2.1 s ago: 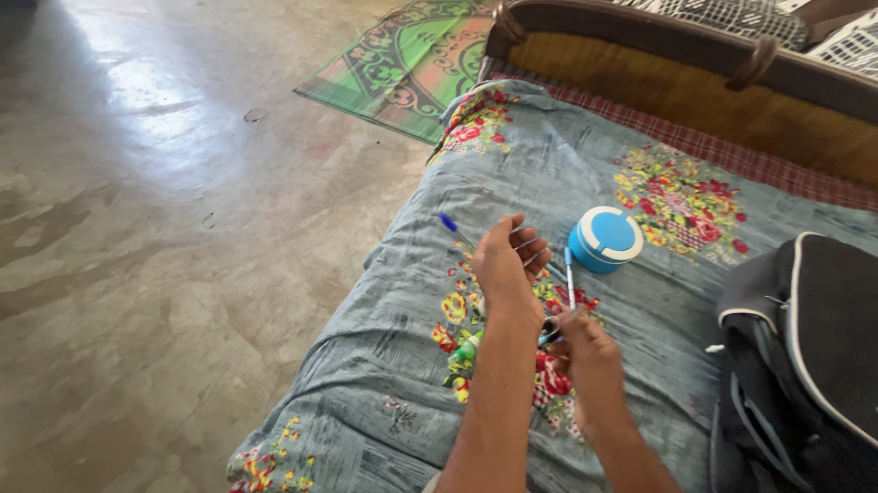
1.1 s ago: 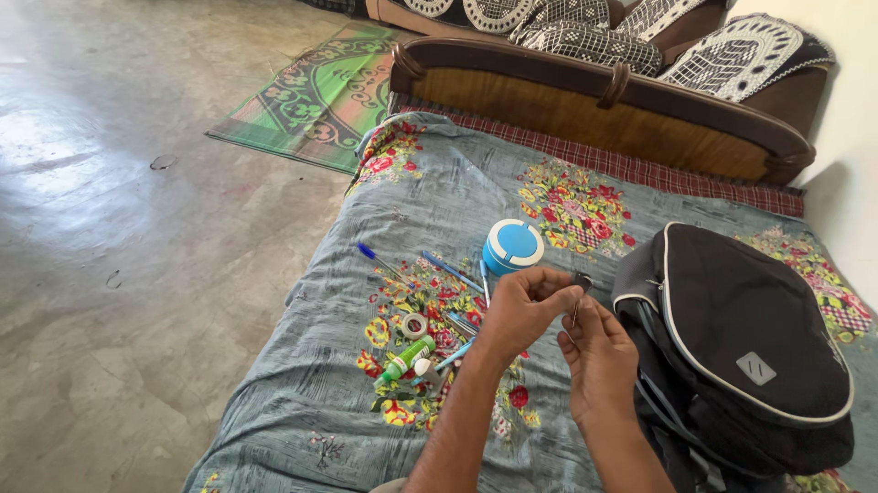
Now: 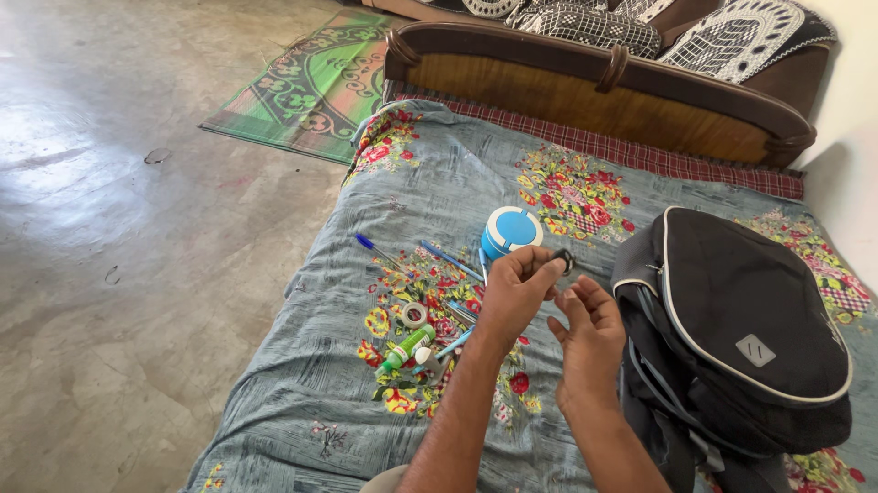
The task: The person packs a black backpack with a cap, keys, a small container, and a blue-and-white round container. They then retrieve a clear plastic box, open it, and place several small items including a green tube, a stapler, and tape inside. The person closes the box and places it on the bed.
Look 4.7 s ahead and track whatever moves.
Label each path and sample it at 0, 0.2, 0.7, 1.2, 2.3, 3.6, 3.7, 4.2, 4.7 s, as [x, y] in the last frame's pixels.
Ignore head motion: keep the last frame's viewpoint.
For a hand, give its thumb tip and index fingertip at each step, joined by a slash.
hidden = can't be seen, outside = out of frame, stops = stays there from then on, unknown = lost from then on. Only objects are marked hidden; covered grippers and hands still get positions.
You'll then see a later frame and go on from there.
keys with black head and ring: [562, 262] [564, 268] [577, 277] [593, 288] [766, 398] hidden hidden hidden hidden
black backpack: [733, 336] [733, 336] [733, 336] [733, 336] [733, 336] [704, 325] [696, 323] [695, 328] [692, 310]
left hand: [558, 263]/[562, 267] [563, 266]/[564, 274] [522, 244]/[557, 265] [574, 283]/[580, 282] [697, 385]/[698, 372] [747, 324]/[739, 316] [723, 347]/[723, 340] [703, 356]/[710, 352] [595, 349]/[589, 336]
right hand: [567, 296]/[576, 282] [566, 294]/[564, 279] [592, 289]/[576, 290] [605, 299]/[590, 299] [776, 400]/[761, 385] outside outside/[876, 359] [729, 361]/[734, 348] [652, 360]/[653, 343]

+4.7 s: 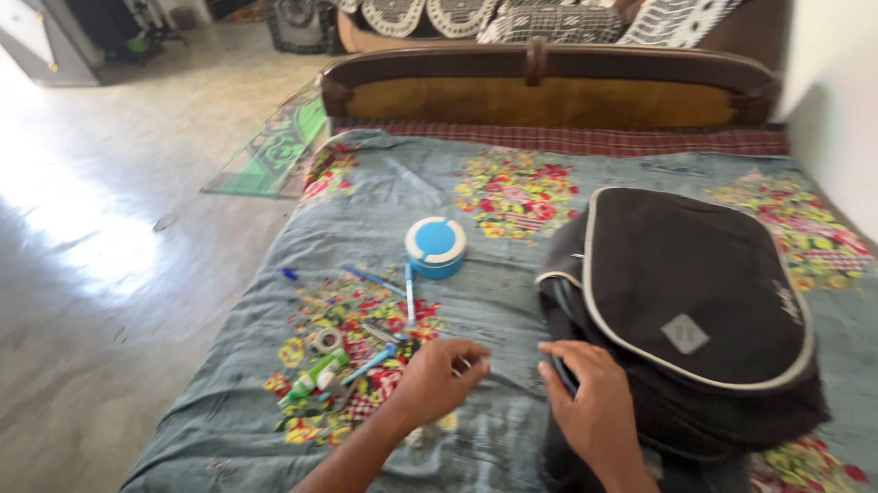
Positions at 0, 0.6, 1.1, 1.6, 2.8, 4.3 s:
blue-and-white round container: [436, 246] [436, 246] [437, 240] [443, 244] [557, 400] [573, 357]
left hand: [491, 363]/[491, 350] [413, 262]/[424, 259] [346, 254]/[358, 256] [356, 254]/[365, 256] [543, 361]/[553, 352] [541, 351]/[537, 330]
right hand: [545, 369]/[548, 350] [447, 341]/[455, 306] [420, 266]/[448, 224] [426, 257]/[462, 231] [571, 386]/[599, 367] [574, 389]/[609, 360]

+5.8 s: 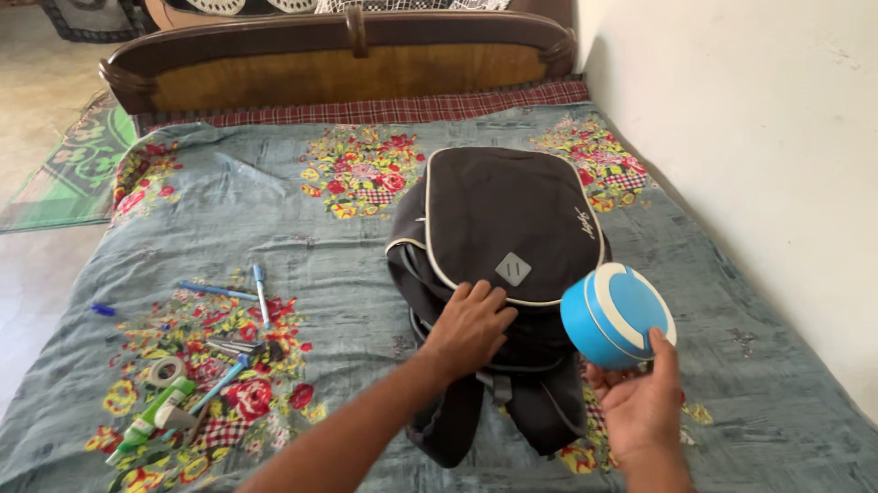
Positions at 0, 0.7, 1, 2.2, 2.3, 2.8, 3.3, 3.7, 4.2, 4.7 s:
black backpack: [502, 267] [501, 254] [509, 269] [509, 248] [506, 241] [522, 247] [524, 247] [519, 246] [502, 249] [503, 265]
blue-and-white round container: [617, 316] [610, 302] [602, 311] [573, 304] [553, 300] [470, 212] [454, 212] [455, 201] [454, 194] [454, 194]
left hand: [502, 339]/[506, 323] [472, 109]/[474, 100] [485, 141]/[485, 133] [526, 116]/[528, 110] [528, 107]/[531, 100] [545, 133]/[552, 128] [538, 135]/[549, 129] [526, 145]/[550, 136] [503, 123]/[507, 112] [498, 169]/[510, 160]
right hand: [659, 336]/[636, 330] [647, 317]/[624, 311] [636, 323]/[617, 318] [583, 309]/[603, 313] [560, 306]/[588, 307] [466, 204]/[493, 209] [447, 235]/[466, 189] [461, 207]/[475, 189] [530, 281]/[558, 237] [533, 257]/[589, 203]

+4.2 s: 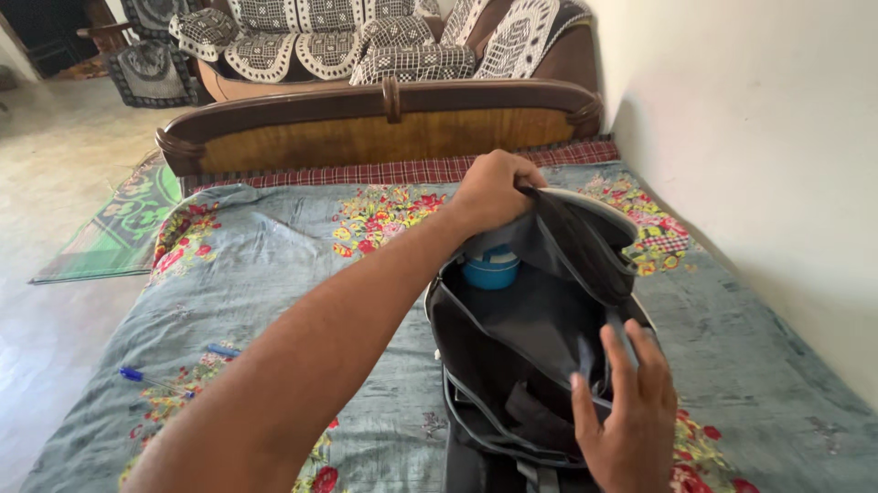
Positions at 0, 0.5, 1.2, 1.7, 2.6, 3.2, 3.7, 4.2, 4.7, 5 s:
black backpack: [538, 329] [540, 346] [549, 341] [537, 359] stops
left hand: [541, 202]/[544, 190] [536, 249]/[548, 239] [532, 387]/[546, 374] [457, 461]/[484, 423] outside outside outside/[87, 455] outside/[222, 466] outside/[230, 456] outside/[235, 461]
right hand: [578, 378]/[608, 330] [579, 348]/[641, 291] [572, 414]/[579, 388] outside outside outside outside/[183, 456] outside/[223, 461] outside/[234, 458] outside/[244, 461]

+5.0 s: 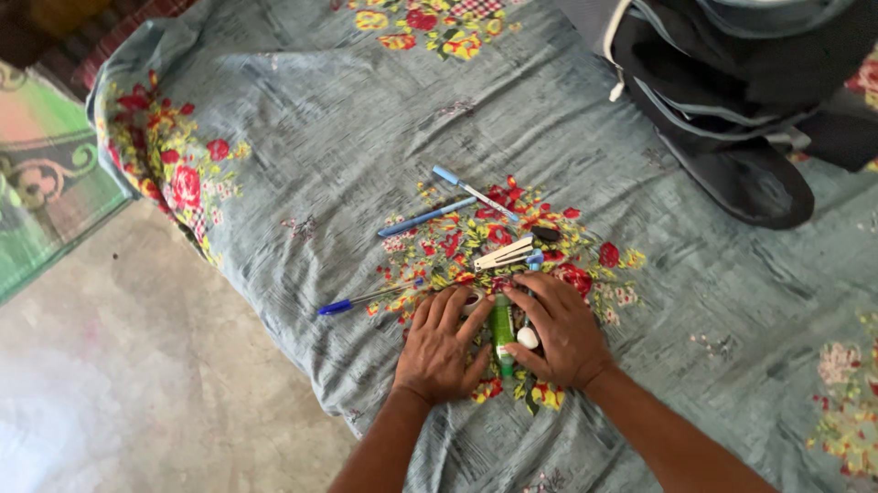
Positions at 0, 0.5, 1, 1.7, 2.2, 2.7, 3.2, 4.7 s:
green tube: [503, 336] [478, 346] [454, 356] [409, 264] [408, 253] [408, 253] [425, 257] [430, 256]
roll of tape: [473, 296] [461, 317] [390, 303] [395, 241] [383, 254] [374, 256] [366, 249] [413, 256]
small white-capped bottle: [527, 337] [511, 339] [468, 375] [421, 291] [446, 297] [439, 270] [442, 293] [444, 277]
clear pen with dark blue cap: [368, 297] [368, 297] [369, 286] [371, 274] [377, 273] [377, 273] [377, 273] hidden
light blue razor: [534, 262] [534, 262] [498, 312] [450, 249] [433, 245] [433, 245] [433, 245] [460, 237]
left hand: [488, 349]/[485, 296] [484, 354]/[492, 303] [395, 317]/[409, 292] [402, 246]/[423, 224] [384, 233]/[409, 230] [382, 272]/[392, 245] [377, 251]/[376, 238] [412, 271]/[430, 242]
right hand: [501, 346]/[508, 287] [498, 318]/[532, 290] [453, 344]/[489, 328] [408, 300]/[454, 272] [425, 307]/[465, 296] [391, 280]/[436, 269] [419, 290]/[425, 301] [402, 299]/[451, 280]

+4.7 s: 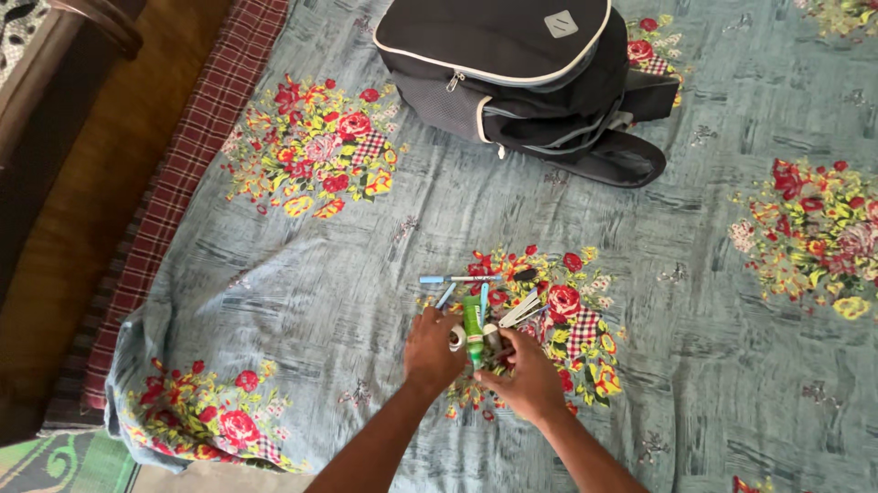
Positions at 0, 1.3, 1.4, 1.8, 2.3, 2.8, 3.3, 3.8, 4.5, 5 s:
roll of tape: [457, 337] [449, 361] [449, 360] [459, 362] [459, 362] [459, 362] [459, 362] hidden hidden hidden
left hand: [464, 348]/[461, 319] [442, 360]/[433, 344] [444, 355]/[438, 341] [447, 335]/[446, 323] [402, 328]/[407, 314] outside unknown
right hand: [477, 373]/[497, 333] [493, 360]/[509, 328] [493, 359]/[506, 326] [477, 335]/[488, 310] [481, 329]/[498, 303] outside unknown

